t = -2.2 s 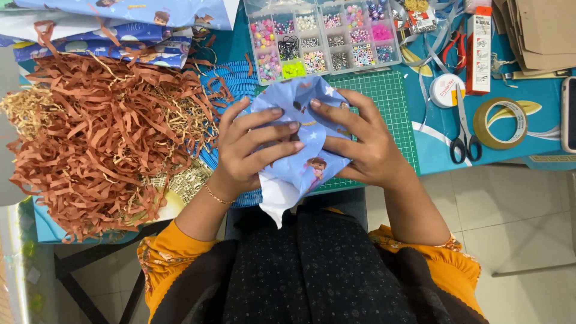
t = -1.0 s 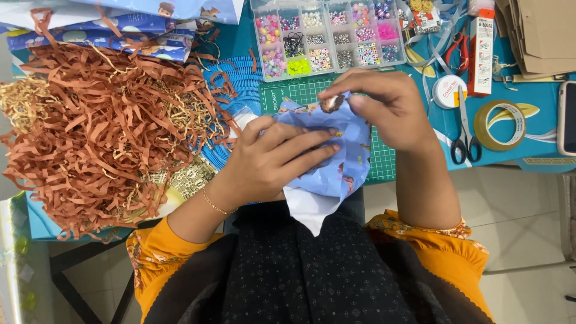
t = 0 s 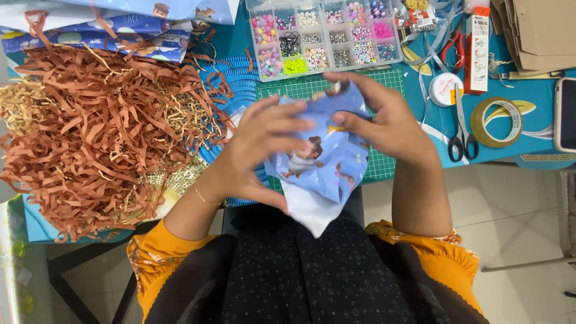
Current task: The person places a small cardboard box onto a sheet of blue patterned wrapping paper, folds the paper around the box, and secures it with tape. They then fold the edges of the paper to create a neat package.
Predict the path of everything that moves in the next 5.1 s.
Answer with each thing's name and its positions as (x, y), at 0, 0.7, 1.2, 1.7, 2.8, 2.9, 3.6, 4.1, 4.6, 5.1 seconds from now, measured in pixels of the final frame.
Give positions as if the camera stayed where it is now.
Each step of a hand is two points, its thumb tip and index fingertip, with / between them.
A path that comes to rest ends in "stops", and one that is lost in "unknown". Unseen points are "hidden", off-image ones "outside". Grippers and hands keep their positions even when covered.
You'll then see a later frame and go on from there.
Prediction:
blue patterned wrapping paper parcel: (317, 151) (314, 148) (310, 153) (308, 154) (311, 152) (313, 148) (313, 138) (315, 130) (315, 127) (313, 124)
left hand: (295, 196)/(305, 137) (297, 98)/(307, 93) (330, 95)/(332, 92) (329, 93)/(327, 89) (323, 74)/(327, 88) (309, 80)/(320, 65) (303, 177)/(311, 159) (291, 173)/(311, 154) (313, 180)/(308, 148) (288, 157)/(304, 139)
right hand: (337, 115)/(329, 75) (331, 110)/(319, 102) (326, 117)/(318, 119) (331, 112)/(318, 94) (322, 108)/(330, 87) (323, 105)/(329, 86) (325, 204)/(339, 166) (327, 198)/(344, 173) (318, 178)/(335, 153) (337, 200)/(362, 158)

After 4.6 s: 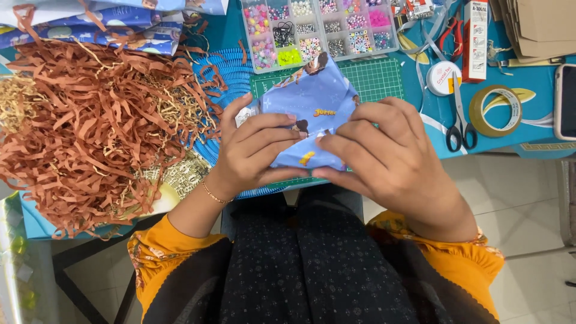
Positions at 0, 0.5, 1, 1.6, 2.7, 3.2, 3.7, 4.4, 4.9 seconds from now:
blue patterned wrapping paper parcel: (306, 117) (304, 114) (306, 116) (312, 118) (311, 98) (305, 94) (299, 95) (296, 92) (309, 105)
left hand: (306, 172)/(301, 139) (280, 148)/(296, 130) (311, 171)/(326, 159) (317, 168)/(322, 145) (298, 136)/(274, 60) (282, 113)/(261, 60) (274, 122)/(244, 67) (271, 122)/(266, 93) (291, 127)/(287, 136)
right hand: (310, 169)/(326, 143) (330, 191)/(354, 148) (319, 173)/(322, 179) (324, 175)/(324, 162) (332, 123)/(337, 110) (349, 125)/(353, 111) (340, 136)/(340, 99) (328, 148)/(324, 107) (321, 133)/(330, 96)

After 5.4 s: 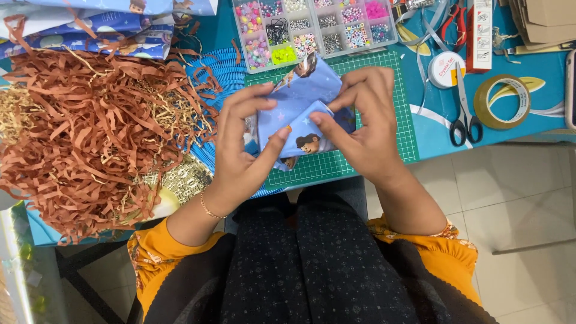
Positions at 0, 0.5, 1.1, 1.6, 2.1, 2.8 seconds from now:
blue patterned wrapping paper parcel: (301, 110) (303, 107) (294, 121) (295, 121) (300, 114) (300, 109)
left hand: (283, 129)/(276, 109) (274, 92)/(273, 121) (293, 117)/(291, 90) (306, 157)/(296, 116) (306, 173)/(281, 111) (305, 156)/(299, 123)
right hand: (313, 114)/(335, 109) (312, 105)/(313, 59) (317, 108)/(306, 105) (310, 144)/(305, 127) (307, 137)/(306, 122) (360, 172)/(364, 156)

